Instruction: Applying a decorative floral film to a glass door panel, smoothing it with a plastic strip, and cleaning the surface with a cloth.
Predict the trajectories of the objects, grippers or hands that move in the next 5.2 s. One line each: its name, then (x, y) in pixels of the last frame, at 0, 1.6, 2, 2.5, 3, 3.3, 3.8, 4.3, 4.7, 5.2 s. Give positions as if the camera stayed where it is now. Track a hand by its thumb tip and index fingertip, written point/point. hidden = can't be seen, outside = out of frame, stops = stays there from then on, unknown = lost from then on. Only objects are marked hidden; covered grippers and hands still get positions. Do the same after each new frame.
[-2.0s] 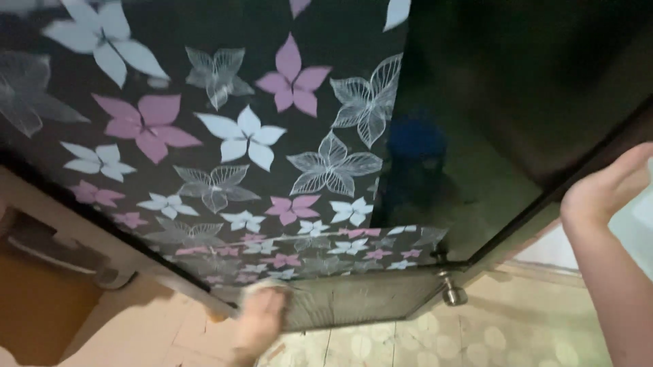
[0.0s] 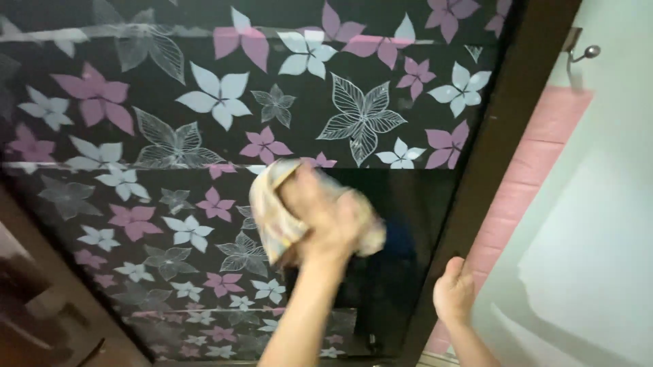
striped pastel cloth: (301, 209) (179, 354) outside outside (381, 330) (298, 252) (357, 221) (367, 209) (379, 274) (386, 299)
left hand: (377, 216)/(347, 193) (198, 341)/(162, 343) outside/(253, 366) outside (363, 312)/(364, 302) (368, 266)/(346, 242) (402, 258)/(408, 243) outside/(380, 351) (341, 342)/(347, 323) (355, 274)/(357, 251)
right hand: (459, 258)/(444, 279) (493, 271)/(493, 273) (484, 271)/(469, 291) (468, 276)/(456, 290) (453, 265)/(442, 282) (453, 267)/(443, 278) (468, 233)/(462, 237) (465, 171)/(490, 153) (464, 168)/(497, 160) (473, 164)/(501, 156)

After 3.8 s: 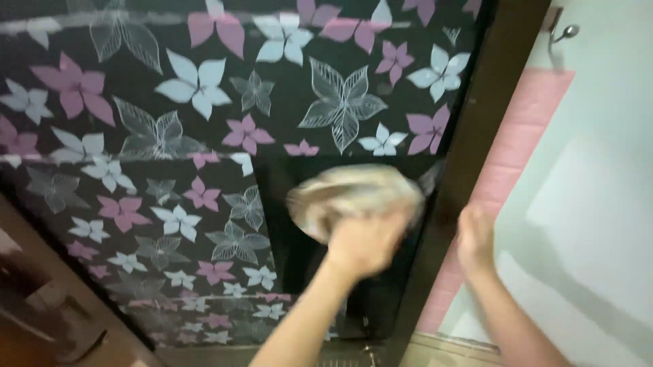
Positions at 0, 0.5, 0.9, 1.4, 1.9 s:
striped pastel cloth: (352, 198) (363, 187) (374, 249) (381, 273) (240, 246)
left hand: (396, 233)/(403, 218) (369, 343)/(376, 324) (337, 315)/(342, 297) (351, 250)/(353, 227) (269, 249)/(258, 210)
right hand: (463, 208)/(457, 213) (460, 144)/(486, 125) (459, 141)/(493, 132) (468, 137)/(497, 128) (376, 202)/(413, 165)

